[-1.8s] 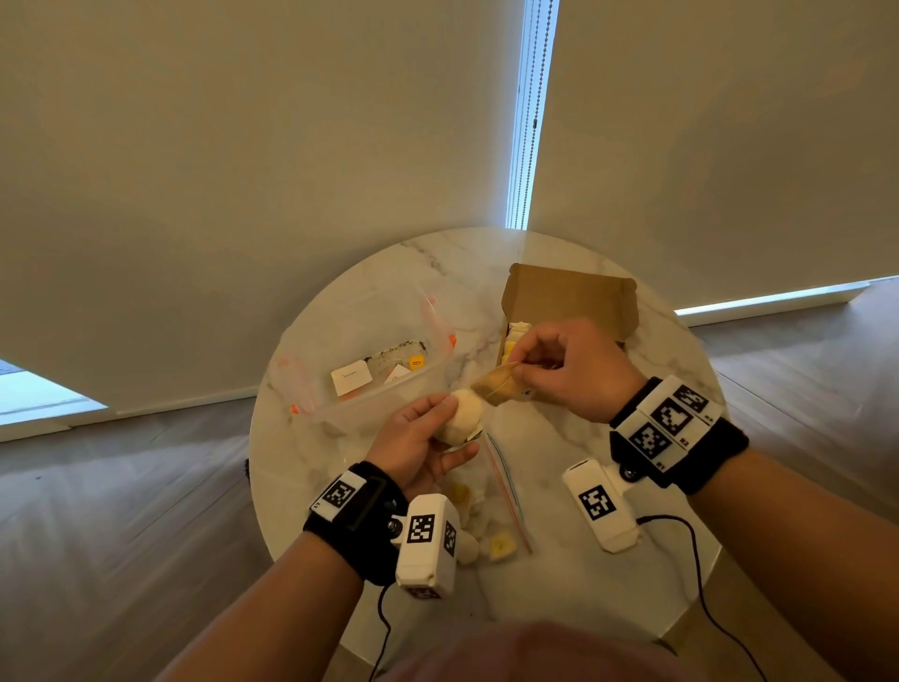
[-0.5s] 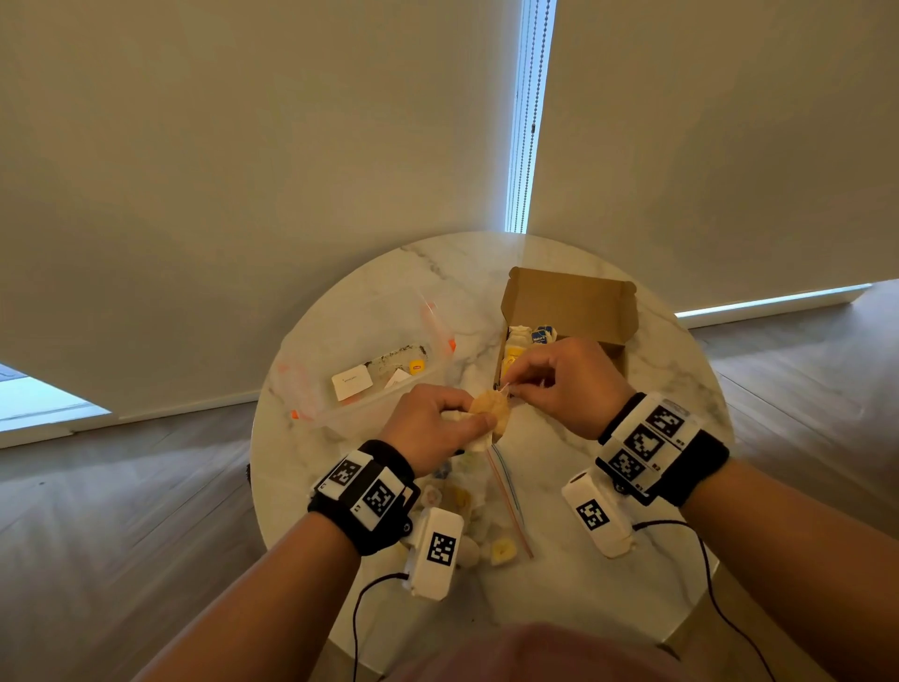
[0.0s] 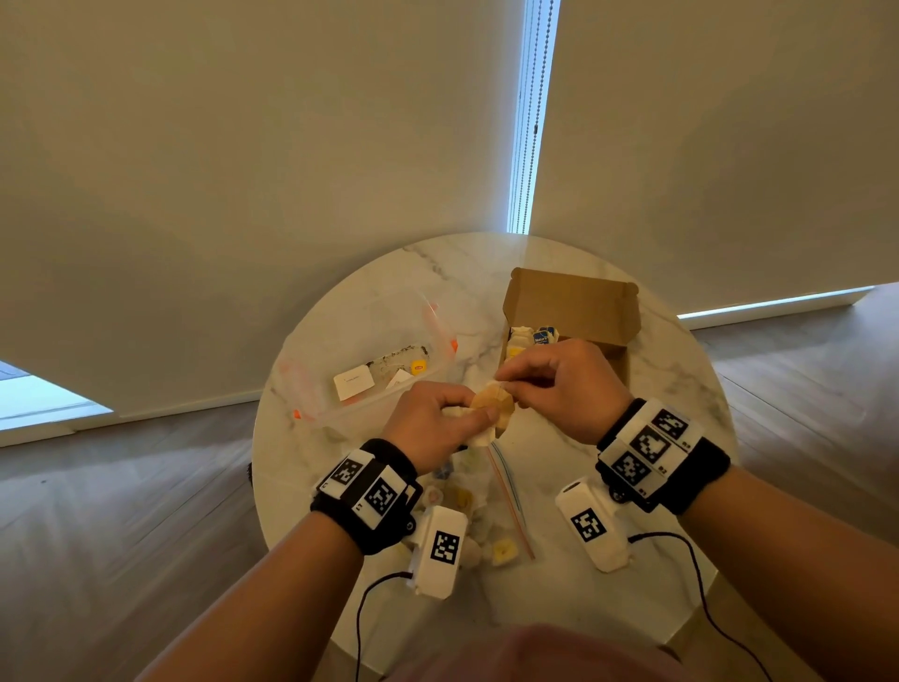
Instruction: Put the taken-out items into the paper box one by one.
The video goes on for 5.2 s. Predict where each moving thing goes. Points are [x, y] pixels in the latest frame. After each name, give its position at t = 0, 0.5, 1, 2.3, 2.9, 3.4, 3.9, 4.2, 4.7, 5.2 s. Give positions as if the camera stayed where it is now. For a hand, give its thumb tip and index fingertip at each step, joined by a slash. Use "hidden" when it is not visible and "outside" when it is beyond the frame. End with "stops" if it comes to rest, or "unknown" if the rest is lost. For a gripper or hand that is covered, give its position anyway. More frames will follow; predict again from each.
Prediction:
brown tea bag with red-and-white tag: [493, 404] [507, 386] [493, 402] [489, 389] [473, 392] [471, 360] [539, 300] [534, 322] [509, 366] [510, 365]
cream tea bag with green tag: [480, 435] [477, 413] [464, 385] [468, 384] [454, 400] [453, 398] [455, 399] [450, 393] hidden hidden
left hand: [493, 408]/[490, 418] [479, 385]/[483, 393] [459, 382]/[469, 384] [460, 372]/[478, 373] [437, 354]/[482, 374] [433, 352]/[475, 366] [451, 371]/[466, 378] [461, 370]/[467, 376] [489, 364]/[501, 352] [496, 371]/[496, 369]
right hand: [505, 384]/[494, 379] [518, 370]/[503, 362] [508, 383]/[495, 381] [494, 367]/[490, 376] [480, 377]/[481, 373] [485, 350]/[481, 329] [556, 297]/[552, 291] [540, 314]/[533, 305] [510, 348]/[503, 340] [515, 352]/[512, 345]

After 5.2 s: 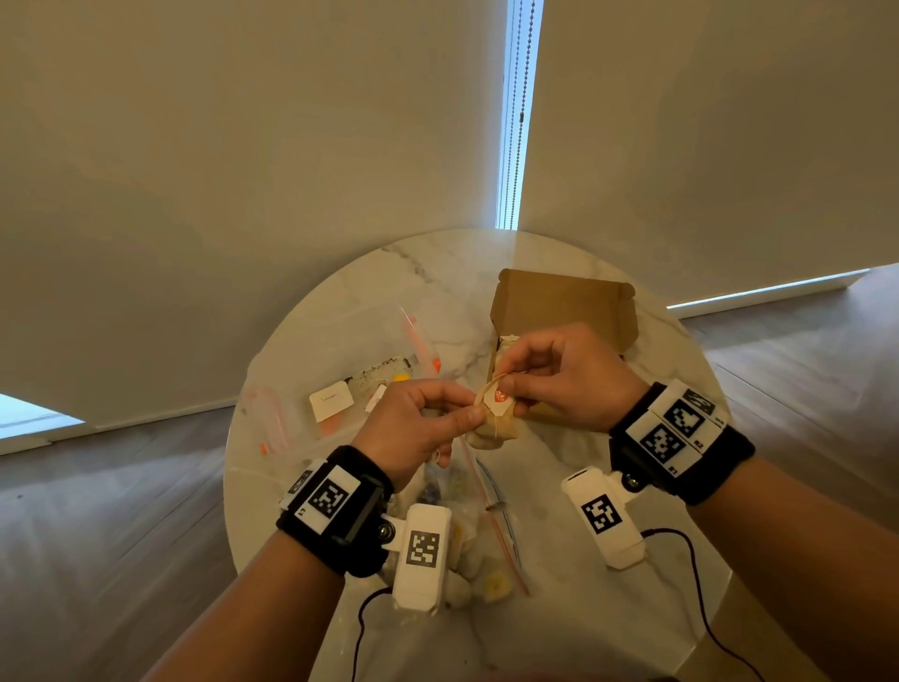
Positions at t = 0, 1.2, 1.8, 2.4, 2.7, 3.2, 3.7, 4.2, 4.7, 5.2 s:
brown tea bag with red-and-white tag: [496, 411] [533, 386] stops
cream tea bag with green tag: hidden [463, 402] [463, 412] [465, 424] [457, 419] [441, 385] [433, 382] [434, 383] [466, 436] [461, 440]
left hand: [481, 413]/[481, 405] [448, 398]/[450, 397] [445, 408]/[447, 406] [452, 421]/[449, 421] [433, 408]/[438, 411] [416, 382]/[422, 386] [406, 378]/[413, 384] [405, 373]/[413, 381] [439, 421]/[448, 435] [440, 416]/[447, 433]
right hand: [502, 386]/[499, 379] [544, 379]/[543, 369] [566, 397]/[554, 397] [471, 422]/[473, 425] [454, 475]/[441, 424] [463, 490]/[442, 483] [477, 478]/[465, 472] [482, 474]/[470, 465] [471, 399]/[462, 389] [466, 393]/[454, 396]

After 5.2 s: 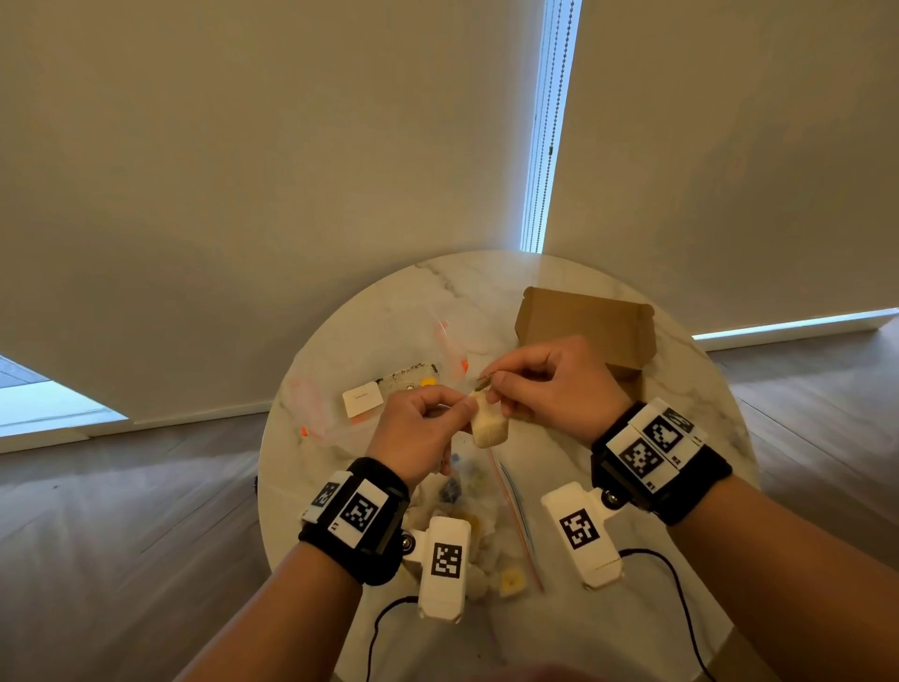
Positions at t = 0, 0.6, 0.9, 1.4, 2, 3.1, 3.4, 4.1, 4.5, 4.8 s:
cream tea bag with green tag: [489, 419] [497, 415] [515, 389] [476, 414] [482, 405] [559, 352] [584, 380] [577, 372] stops
left hand: [470, 399]/[476, 414] [471, 383]/[485, 397] [445, 415]/[454, 368] [463, 384]/[467, 374] [503, 422]/[496, 390] [480, 392]/[488, 387] [478, 403]/[488, 402] [485, 406]/[494, 404] [482, 408]/[493, 405] [510, 420]/[519, 421]
right hand: [495, 375]/[485, 378] [502, 390]/[493, 390] [517, 380]/[511, 380] [491, 426]/[487, 419] [496, 394]/[489, 388] [570, 343]/[568, 336] [597, 367]/[592, 364] [583, 361]/[591, 361] [590, 370]/[586, 373] [599, 371]/[592, 369]

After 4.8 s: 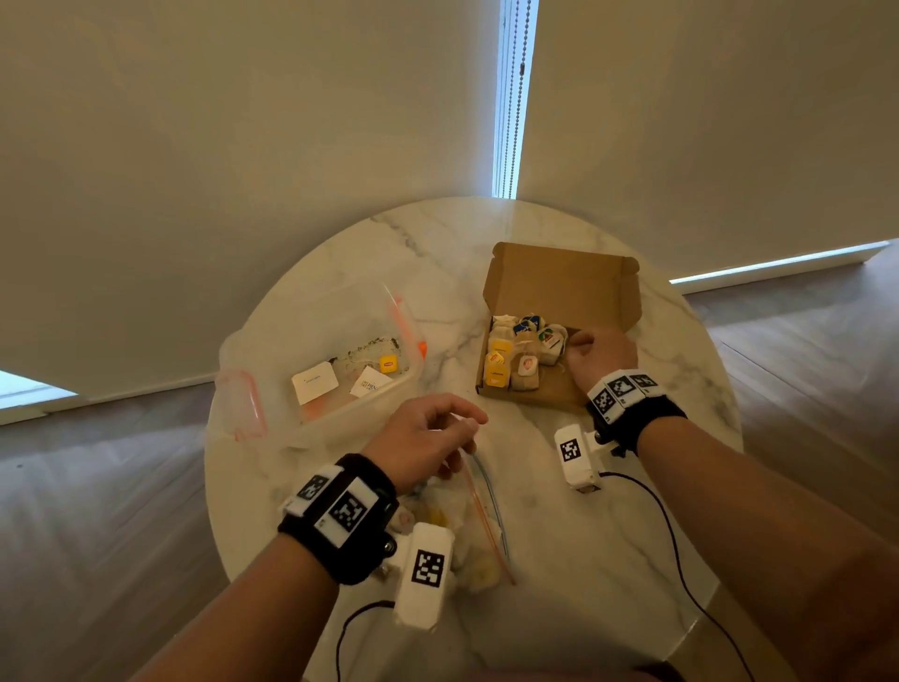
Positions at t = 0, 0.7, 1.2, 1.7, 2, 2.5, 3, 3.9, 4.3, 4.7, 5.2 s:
bunch of white tea bags: hidden hidden hidden [463, 495] [483, 478] [461, 472] [440, 454] [449, 513] [434, 500] [442, 504] [442, 499]
white tea bag with yellow tag: hidden hidden hidden hidden hidden hidden hidden hidden hidden [496, 445] [480, 459]
small blue tag: hidden hidden hidden hidden [475, 478] [514, 448] stops
left hand: [472, 422]/[484, 421] [423, 539]/[411, 536] [428, 541]/[416, 540] [444, 521]/[434, 511] [459, 523]/[449, 492] [499, 539]/[464, 436] [482, 514]/[488, 497] [478, 513]/[488, 447] [468, 505]/[478, 465] [464, 512]/[479, 456] [420, 470]/[474, 462]
right hand: [577, 345]/[570, 341] [481, 567]/[426, 499] [464, 528]/[463, 524] [487, 499]/[475, 485] [497, 488]/[488, 476] [489, 478]/[467, 465] [462, 457]/[444, 441] [453, 503]/[420, 478] [475, 482]/[458, 472] [506, 412]/[504, 407] [494, 422]/[489, 412]

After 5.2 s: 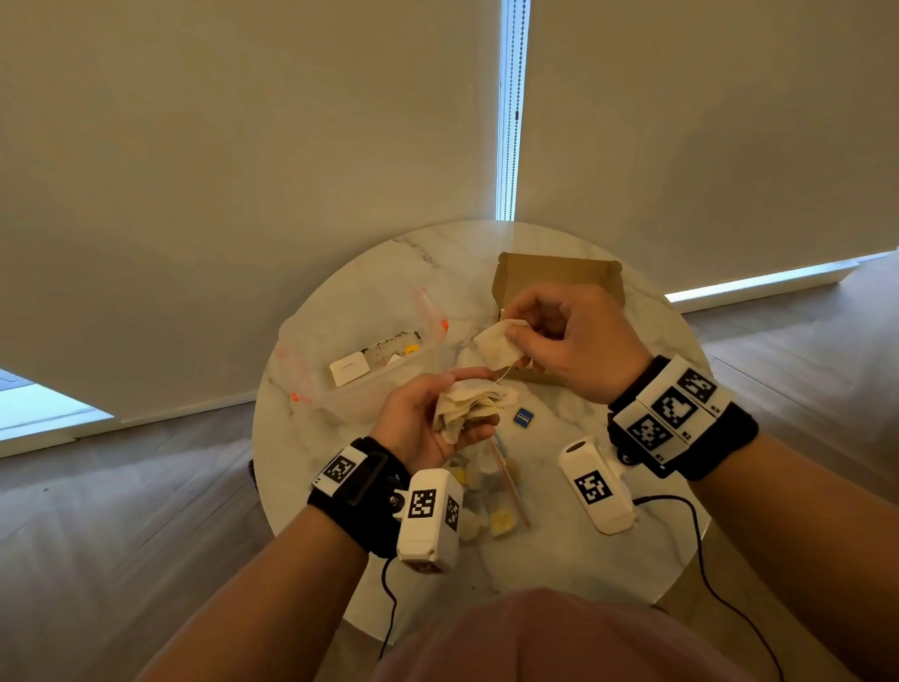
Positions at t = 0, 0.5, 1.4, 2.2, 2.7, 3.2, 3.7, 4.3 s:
bunch of white tea bags: [471, 404] [464, 402] [466, 410] [469, 395] [469, 383] [467, 386] [463, 384] [454, 378]
white tea bag with yellow tag: [500, 345] [505, 345] [499, 356] [570, 281] [552, 342] [546, 348] stops
left hand: [454, 380]/[493, 376] [468, 392]/[489, 384] [480, 395]/[485, 409] [483, 380]/[488, 390] [479, 370]/[486, 380] [476, 372]/[482, 380] [472, 372]/[480, 380] [442, 338]/[477, 359]
right hand: [508, 330]/[505, 321] [513, 332]/[493, 333] [486, 368]/[500, 364] [571, 278]/[564, 277] [549, 338]/[548, 339] [559, 338]/[565, 337] [562, 329]/[567, 335] [468, 369]/[459, 342]

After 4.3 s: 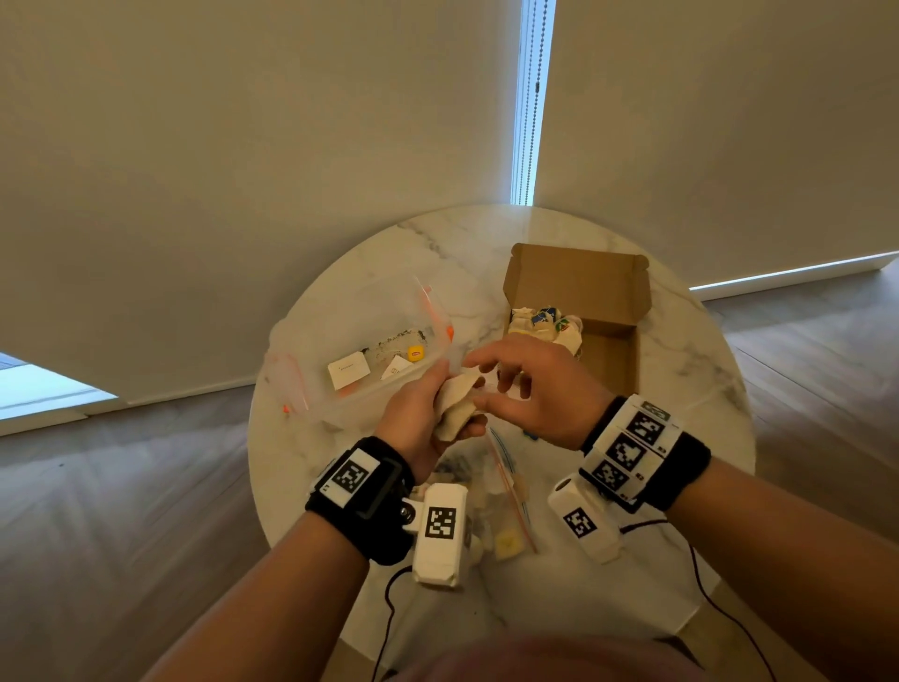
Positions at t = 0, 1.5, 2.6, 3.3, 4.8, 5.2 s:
plain white tea bag: hidden hidden [562, 346] [552, 358] [546, 350] [550, 392]
left hand: [446, 358]/[485, 381] [425, 351]/[485, 373] [465, 395]/[475, 383] [456, 391]/[469, 381] [452, 409]/[454, 362] [443, 394]/[439, 342]
right hand: [474, 397]/[464, 364] [457, 439]/[470, 432] [564, 321]/[562, 323] [559, 352]/[578, 351] [551, 336]/[547, 333] [548, 387]/[549, 388]

